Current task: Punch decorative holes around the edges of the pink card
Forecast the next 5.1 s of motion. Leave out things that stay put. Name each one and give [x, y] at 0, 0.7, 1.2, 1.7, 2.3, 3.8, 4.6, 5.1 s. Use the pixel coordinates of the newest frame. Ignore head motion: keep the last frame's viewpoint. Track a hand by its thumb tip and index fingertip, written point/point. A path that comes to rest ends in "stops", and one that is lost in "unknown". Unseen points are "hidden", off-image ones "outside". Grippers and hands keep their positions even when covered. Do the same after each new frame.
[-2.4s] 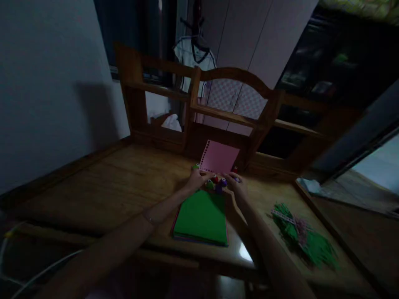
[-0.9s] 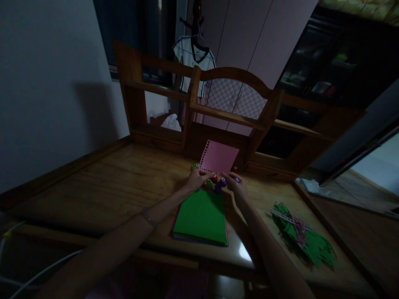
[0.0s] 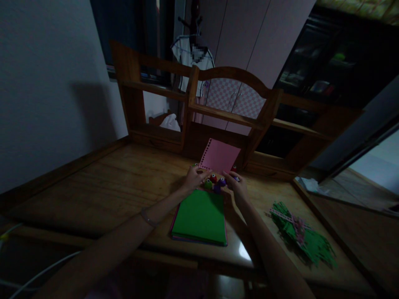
pink card: [220, 156] [220, 156] [218, 157] [215, 158] [217, 157] [220, 157] [219, 157] [207, 153]
left hand: [212, 171]/[210, 170] [212, 171]/[210, 170] [214, 173]/[212, 175] [217, 176]/[213, 174] [215, 175]/[213, 171] [212, 171]/[211, 170] [213, 172]/[211, 172] [205, 164]/[203, 174]
right hand: [225, 174]/[226, 178] [226, 174]/[226, 177] [224, 174]/[225, 178] [223, 175]/[223, 180] [224, 174]/[223, 178] [225, 174]/[225, 177] [226, 174]/[225, 177] [238, 172]/[229, 173]

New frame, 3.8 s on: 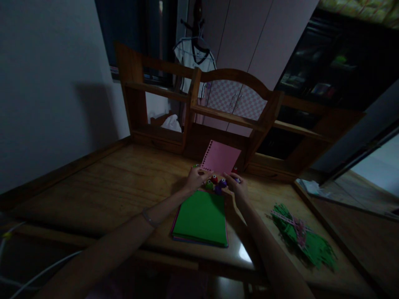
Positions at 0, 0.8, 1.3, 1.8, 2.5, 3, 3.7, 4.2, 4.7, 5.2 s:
pink card: [221, 158] [220, 158] [208, 154] [200, 153] [206, 153] [203, 156] [206, 153] [208, 155] [211, 160] [211, 155]
red craft punch: [214, 179] [214, 179] [214, 179] [214, 179] [214, 179] [215, 182] [223, 174] [225, 173] [224, 175] [228, 172]
left hand: [213, 172]/[212, 171] [214, 173]/[212, 173] [206, 165]/[204, 175] [201, 163]/[203, 171] [208, 166]/[207, 170] [205, 164]/[204, 170] [210, 166]/[207, 169] [210, 166]/[207, 173] [214, 170]/[215, 169] [208, 165]/[207, 175]
right hand: [226, 175]/[226, 178] [227, 175]/[226, 178] [239, 173]/[229, 174] [226, 179]/[226, 180] [223, 180]/[223, 176] [215, 184]/[214, 176] [222, 176]/[223, 174] [227, 174]/[222, 170] [225, 176]/[221, 173] [227, 174]/[226, 167]

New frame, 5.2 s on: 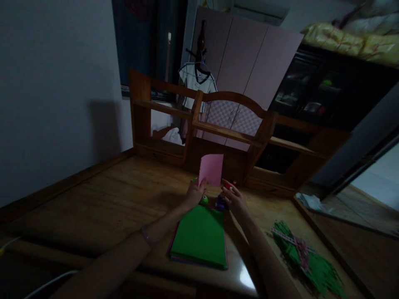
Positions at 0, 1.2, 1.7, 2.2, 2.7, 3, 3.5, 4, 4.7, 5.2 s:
pink card: [211, 169] [212, 171] [213, 173] [214, 173] [213, 173] [215, 173] [215, 176] stops
red craft punch: [227, 187] [218, 190] [218, 191] [218, 192] [218, 192] [218, 191] [220, 190] stops
left hand: [208, 179]/[207, 189] [212, 184]/[212, 192] [213, 185]/[213, 193] [214, 184]/[213, 192] [213, 184]/[212, 194] [214, 185]/[215, 189] [215, 187]/[216, 190] [216, 187]/[217, 187] stops
right hand: [226, 189]/[225, 181] [217, 196]/[216, 189] [218, 196]/[216, 191] [217, 197]/[215, 190] [217, 197]/[215, 190] [217, 197]/[216, 190] [221, 192]/[219, 190] stops

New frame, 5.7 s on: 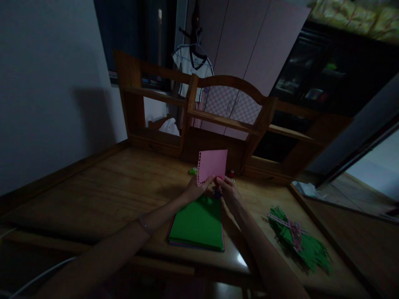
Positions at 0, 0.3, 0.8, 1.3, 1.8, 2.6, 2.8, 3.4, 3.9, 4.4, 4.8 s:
right hand: [218, 180]/[218, 181] [218, 180]/[216, 179] [221, 179]/[219, 175] [224, 177]/[221, 173] [221, 179]/[218, 177] [219, 180]/[217, 180] stops

